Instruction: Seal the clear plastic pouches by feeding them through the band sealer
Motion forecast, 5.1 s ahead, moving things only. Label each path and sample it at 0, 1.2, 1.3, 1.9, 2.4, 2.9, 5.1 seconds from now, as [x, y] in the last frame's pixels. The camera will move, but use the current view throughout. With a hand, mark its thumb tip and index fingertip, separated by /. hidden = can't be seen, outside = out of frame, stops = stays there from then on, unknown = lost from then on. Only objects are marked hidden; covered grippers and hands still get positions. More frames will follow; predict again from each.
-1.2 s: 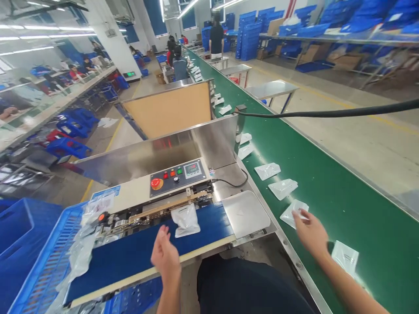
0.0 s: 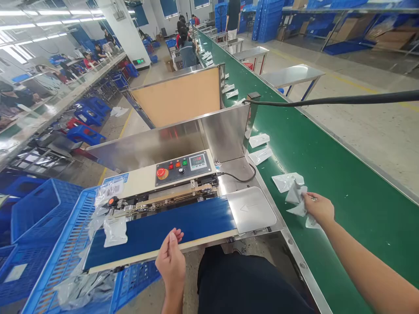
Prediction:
clear plastic pouch: [296, 194] [200, 211] [192, 213] [154, 223] [154, 223] [154, 223] hidden
clear plastic pouch: [299, 208] [237, 214] [231, 215] [231, 210] [220, 203] [186, 213] hidden
clear plastic pouch: [312, 220] [246, 228] [237, 229] [244, 243] [236, 222] [220, 236] [186, 221]
left hand: [173, 233]/[176, 229] [192, 205]/[194, 206] [192, 211]/[190, 207] [224, 206]/[228, 204] [213, 196]/[218, 205] [200, 216]/[197, 210] [173, 216]/[170, 212]

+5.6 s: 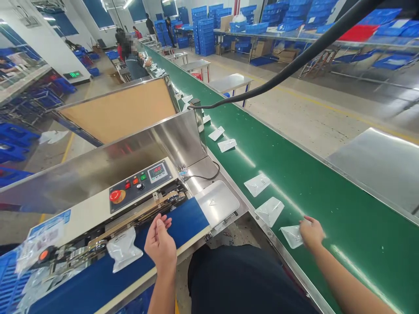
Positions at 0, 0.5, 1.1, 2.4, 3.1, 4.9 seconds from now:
clear plastic pouch: [293, 235] [264, 209] [168, 255] [184, 246] hidden [176, 219]
clear plastic pouch: [269, 210] [257, 203] [192, 226] [172, 234] [183, 213] outside
clear plastic pouch: [257, 184] [262, 189] [202, 209] [130, 250] [130, 250] hidden
left hand: [160, 219]/[160, 214] [156, 243]/[159, 239] [203, 203]/[207, 200] [181, 216]/[192, 215] [183, 201]/[189, 210] [166, 214]/[172, 216]
right hand: [296, 212]/[299, 215] [268, 186]/[267, 190] [214, 197]/[220, 200] [189, 199]/[193, 198] unknown

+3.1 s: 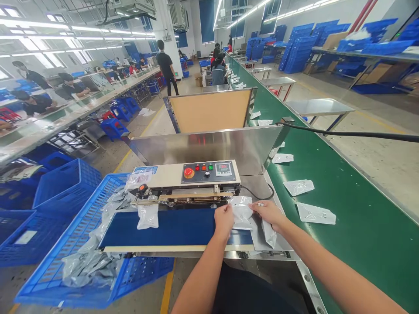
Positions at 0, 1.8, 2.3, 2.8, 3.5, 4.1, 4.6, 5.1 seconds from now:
clear plastic pouch: hidden [223, 213] [188, 212] [188, 212] [188, 212] hidden hidden hidden
clear plastic pouch: [240, 212] [128, 214] hidden hidden hidden hidden hidden hidden
clear plastic pouch: [316, 214] [316, 214] [345, 258] [333, 255] [296, 246] [254, 227] [250, 230] [259, 224]
clear plastic pouch: [299, 187] [299, 187] [299, 187] [285, 199] [263, 219] [225, 213] [193, 215] [193, 215]
left hand: [234, 201]/[235, 212] [216, 203]/[218, 208] [174, 221]/[171, 218] [177, 232]/[175, 229] [252, 213]/[253, 221] [220, 203]/[221, 210] [246, 228]/[246, 222] [241, 209]/[241, 216]

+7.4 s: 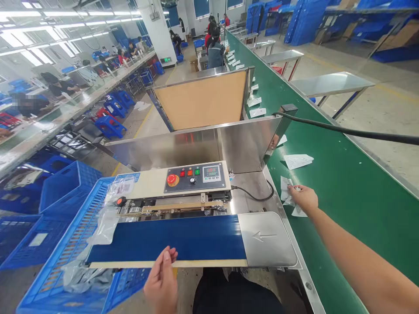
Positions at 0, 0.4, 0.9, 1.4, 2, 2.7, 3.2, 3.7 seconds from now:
clear plastic pouch: [299, 210] [275, 259] [269, 275] [262, 281] [253, 289] [281, 292] [254, 257] [234, 264]
clear plastic pouch: [288, 197] [267, 263] [255, 279] [243, 272] [232, 266] [244, 247] [220, 228] [181, 233]
clear plastic pouch: [286, 186] [254, 227] [241, 236] [233, 224] [191, 230] [191, 230] [191, 230] hidden
left hand: [168, 251]/[169, 248] [249, 223]/[251, 219] [236, 226]/[240, 232] [229, 211]/[227, 219] [223, 242]/[218, 224] [238, 224]/[241, 237] [216, 210]/[218, 221] [238, 244]/[239, 234]
right hand: [290, 186]/[292, 190] [262, 221]/[262, 224] [253, 228]/[255, 234] unknown

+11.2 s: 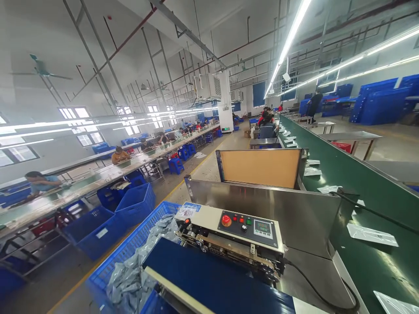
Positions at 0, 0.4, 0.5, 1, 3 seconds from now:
clear plastic pouch: hidden outside outside [293, 300] hidden
clear plastic pouch: [401, 307] [401, 307] [401, 307] [401, 307] outside

